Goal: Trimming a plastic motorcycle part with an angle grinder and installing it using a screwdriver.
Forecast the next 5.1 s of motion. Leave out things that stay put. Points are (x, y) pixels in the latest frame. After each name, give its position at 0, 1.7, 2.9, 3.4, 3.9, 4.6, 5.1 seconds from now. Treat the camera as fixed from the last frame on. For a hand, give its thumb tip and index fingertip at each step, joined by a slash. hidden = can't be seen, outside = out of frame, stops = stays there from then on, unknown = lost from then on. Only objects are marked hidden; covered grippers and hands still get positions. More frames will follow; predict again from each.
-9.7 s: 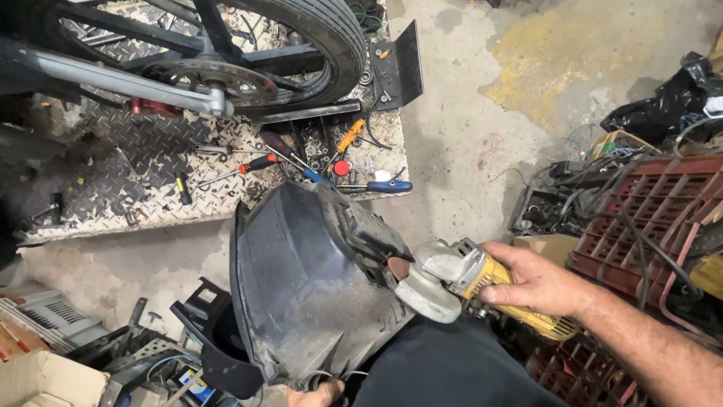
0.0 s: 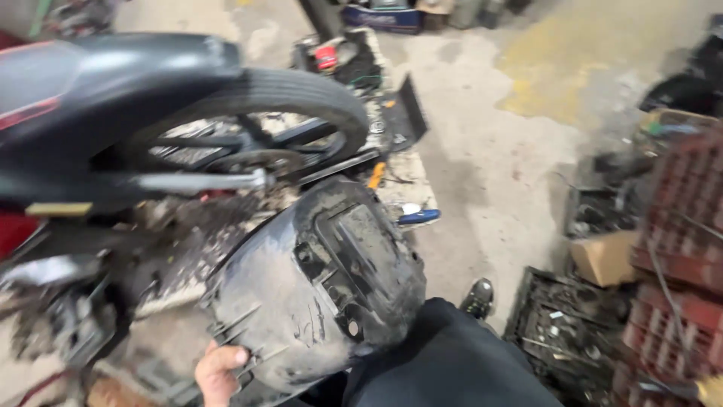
black plastic under-seat storage bin: (316, 288) (303, 374) (260, 351) (239, 358) (278, 381) (208, 362) (177, 375)
blue-handled screwdriver: hidden (348, 224) (371, 282) (326, 271) (392, 268) (366, 279) (321, 297)
left hand: (238, 354)/(243, 326) outside (245, 333)/(245, 327) (228, 311)/(240, 303) outside (165, 392)/(152, 375) (151, 393)/(139, 372)

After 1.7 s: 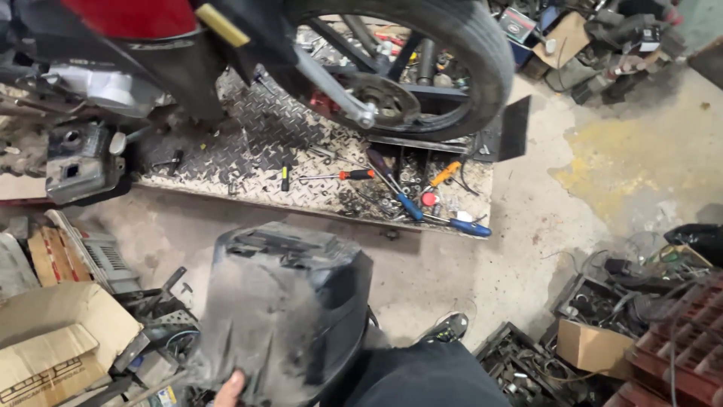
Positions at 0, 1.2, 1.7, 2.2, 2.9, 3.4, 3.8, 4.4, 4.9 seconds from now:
black plastic under-seat storage bin: (285, 317) (306, 269) (288, 264) (288, 308) (248, 253) (219, 250) (202, 252) stops
blue-handled screwdriver: (402, 199) (428, 258) (392, 227) (446, 256) (436, 251) (361, 250) (361, 246) (355, 248) (364, 242)
left hand: (243, 374)/(246, 369) (300, 244)/(297, 239) (310, 213)/(311, 213) (205, 356)/(173, 350) (186, 263)/(174, 240) (178, 256)/(170, 230) (167, 257)/(162, 231) (166, 253)/(164, 228) (168, 253)/(167, 226)
right hand: (646, 367)/(650, 361) (414, 278)/(418, 264) (372, 248)/(388, 221) (415, 273)/(421, 271) (437, 266)/(444, 251) (361, 259)/(365, 247) (361, 255)/(364, 242) (358, 256)/(359, 243) (360, 243)/(369, 235)

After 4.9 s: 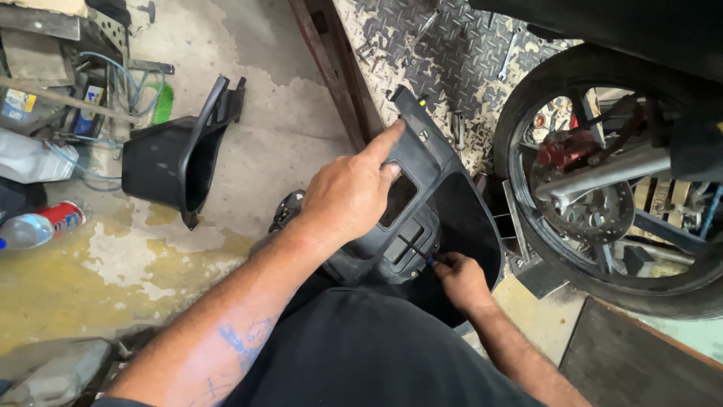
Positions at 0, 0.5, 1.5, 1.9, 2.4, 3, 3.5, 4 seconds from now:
black plastic under-seat storage bin: (412, 213) (405, 207) (391, 214) (390, 212) (387, 211) (395, 225) (394, 211) (401, 217)
blue-handled screwdriver: (428, 259) (420, 242) (405, 241) (410, 242) (416, 243) (426, 250) (419, 240) (430, 254)
left hand: (392, 169)/(402, 125) (389, 163)/(397, 123) (381, 157)/(391, 119) (378, 158)/(388, 119) (378, 158)/(388, 119) (399, 162)/(408, 122) (392, 157)/(399, 121) (404, 152)/(415, 115)
right hand: (433, 264)/(437, 258) (417, 257)/(423, 241) (412, 248)/(407, 238) (417, 259)/(423, 256) (418, 257)/(420, 247) (435, 264)/(435, 262) (427, 254)/(434, 251) (428, 250)/(431, 255)

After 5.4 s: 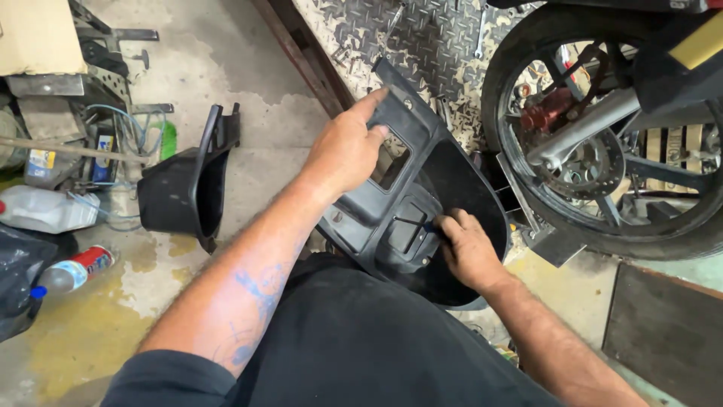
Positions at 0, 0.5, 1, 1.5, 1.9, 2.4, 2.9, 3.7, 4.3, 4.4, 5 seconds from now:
blue-handled screwdriver: (430, 228) (425, 228) (451, 238) (437, 233) stops
right hand: (440, 246)/(437, 223) (431, 242)/(445, 224) (457, 239)/(476, 221) (445, 243)/(457, 230) (445, 243)/(457, 232) (441, 238)/(457, 234) (444, 245)/(445, 226) (442, 239)/(452, 234) (447, 243)/(453, 233) (443, 251)/(450, 227) (444, 233)/(452, 232)

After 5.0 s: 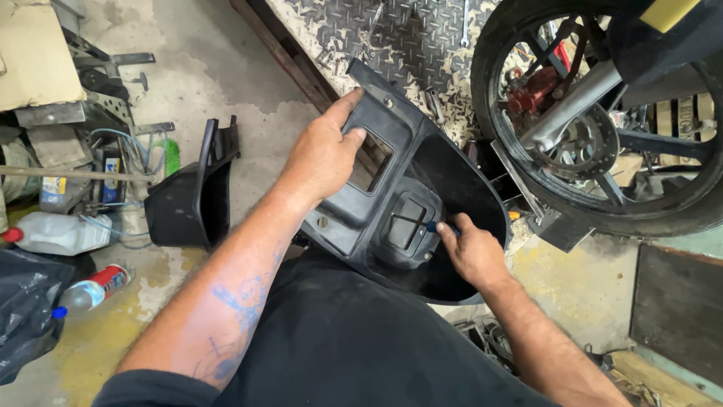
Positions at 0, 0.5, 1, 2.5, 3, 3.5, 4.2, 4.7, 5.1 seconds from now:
black plastic under-seat storage bin: (393, 191) (396, 185) (414, 194) (413, 212) (423, 211) (422, 209) (425, 207) (416, 202) (412, 200)
blue-handled screwdriver: (429, 226) (432, 218) (404, 223) (507, 273) (482, 271) (477, 269) (473, 274) (468, 258) (467, 264)
left hand: (360, 134)/(362, 91) (362, 132)/(364, 91) (377, 148)/(380, 113) (367, 158)/(368, 119) (380, 166)/(383, 127) (380, 164)/(383, 125) (384, 166)/(388, 127) (378, 166)/(383, 130) (378, 164)/(383, 126)
right hand: (440, 227)/(449, 225) (426, 228)/(429, 218) (401, 233)/(409, 220) (514, 288)/(527, 272) (487, 284)/(497, 275) (482, 281)/(492, 272) (474, 283)/(474, 271) (479, 271)/(475, 275) (469, 280)/(467, 272)

